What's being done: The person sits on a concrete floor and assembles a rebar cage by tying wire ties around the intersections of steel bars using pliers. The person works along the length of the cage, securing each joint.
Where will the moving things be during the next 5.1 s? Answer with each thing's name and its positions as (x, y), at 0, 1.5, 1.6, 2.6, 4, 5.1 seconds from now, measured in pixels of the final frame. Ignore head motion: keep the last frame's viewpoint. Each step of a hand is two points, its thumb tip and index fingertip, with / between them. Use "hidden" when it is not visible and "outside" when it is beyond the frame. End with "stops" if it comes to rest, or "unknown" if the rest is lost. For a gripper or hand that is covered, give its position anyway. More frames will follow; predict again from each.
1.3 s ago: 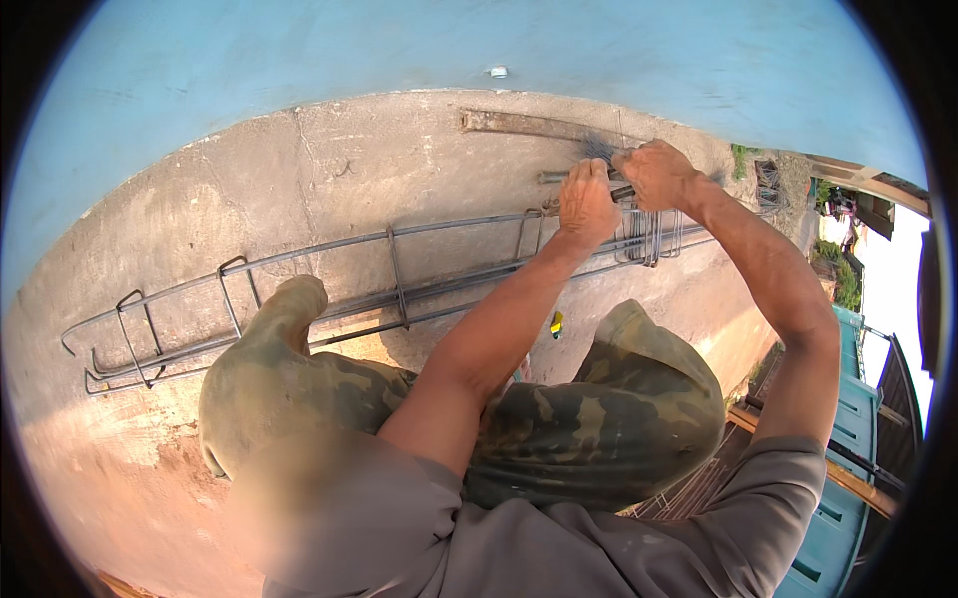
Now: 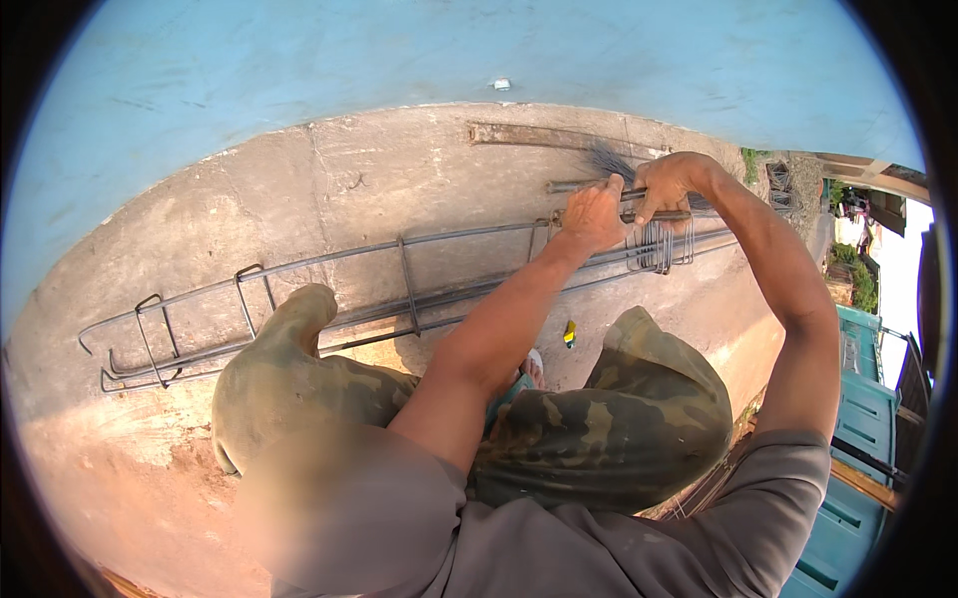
long-handled pliers: (644, 206) (594, 301) (593, 302) (661, 295) stops
rectangular steel stirrup: (537, 241) (537, 241) (537, 241) (540, 261) (549, 258) (549, 258)
left hand: (625, 223)/(619, 192) (610, 274)/(606, 277) (610, 274)/(605, 278) (559, 285)/(543, 277) (547, 306)/(547, 293) (529, 311)/(529, 297)
right hand: (645, 222)/(651, 210) (599, 342)/(592, 328) (598, 342)/(592, 329) (587, 316)/(580, 311) (531, 305)/(528, 300) (543, 303)/(541, 304)

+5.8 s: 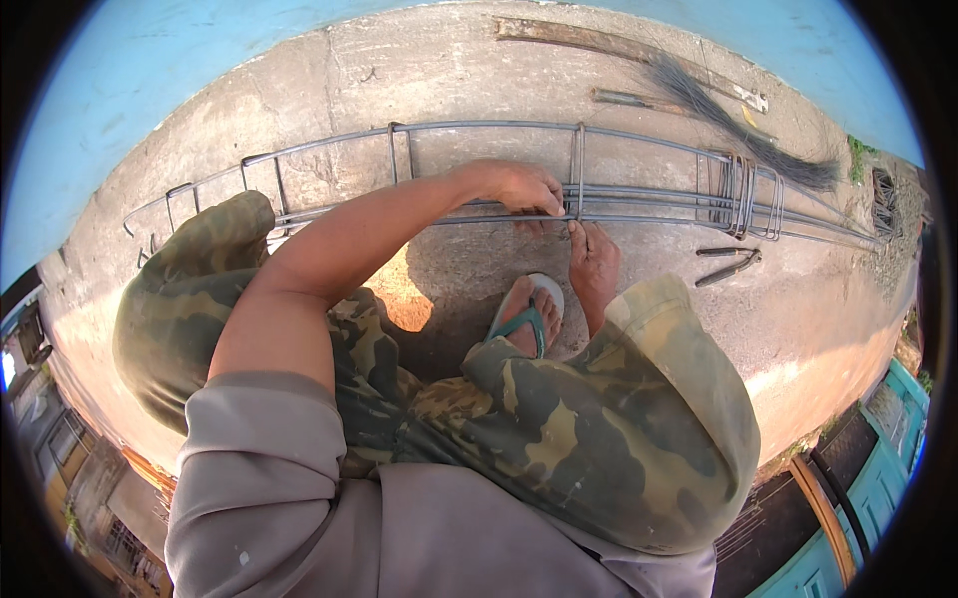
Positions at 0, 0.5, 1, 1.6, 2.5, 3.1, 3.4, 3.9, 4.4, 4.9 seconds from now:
long-handled pliers: (730, 263) (730, 263) (730, 263) (730, 263) (730, 263) (725, 260) (685, 285) (599, 254) (612, 276) (610, 283)
short piece of tie wire: (570, 226) (577, 216) (575, 218) (573, 237) (572, 238) (568, 241) (574, 248) (584, 230) (578, 240) (577, 239)
left hand: (553, 222)/(555, 217) (568, 191)/(568, 180) (579, 204)/(581, 196) (583, 227)/(574, 218) (583, 223)/(562, 227) (583, 223)/(568, 224) (587, 223)/(575, 225) (593, 219)/(582, 223) (590, 230)/(580, 233) (586, 232)/(577, 234)
right hand: (575, 225)/(577, 232) (575, 224)/(577, 232) (576, 227)/(576, 230) (568, 253)/(570, 248) (564, 257)/(559, 263) (706, 266)/(704, 278) (674, 317)/(672, 301) (602, 334)/(610, 310) (614, 334)/(620, 311) (614, 339)/(620, 309)

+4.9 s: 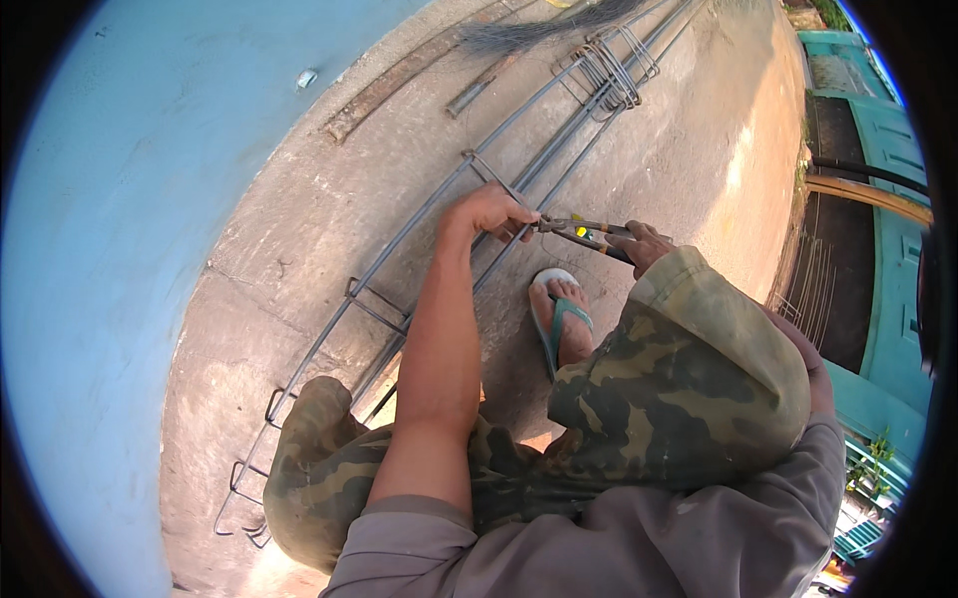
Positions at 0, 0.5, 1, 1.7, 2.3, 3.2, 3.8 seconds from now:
long-handled pliers: (587, 235) (582, 241) (577, 251) (605, 249) (582, 243) (588, 243) (589, 248)
left hand: (539, 219)/(533, 223) (535, 218)/(529, 226) (536, 218)/(529, 224) (527, 214)/(517, 221) (525, 216)/(509, 219) (597, 242)/(599, 228) (616, 247)/(624, 218)
right hand: (624, 266)/(608, 241) (639, 281)/(608, 249) (619, 288)/(597, 264) (641, 264)/(612, 257) (625, 255)/(605, 247) (621, 263)/(622, 231) (632, 248)/(616, 245)

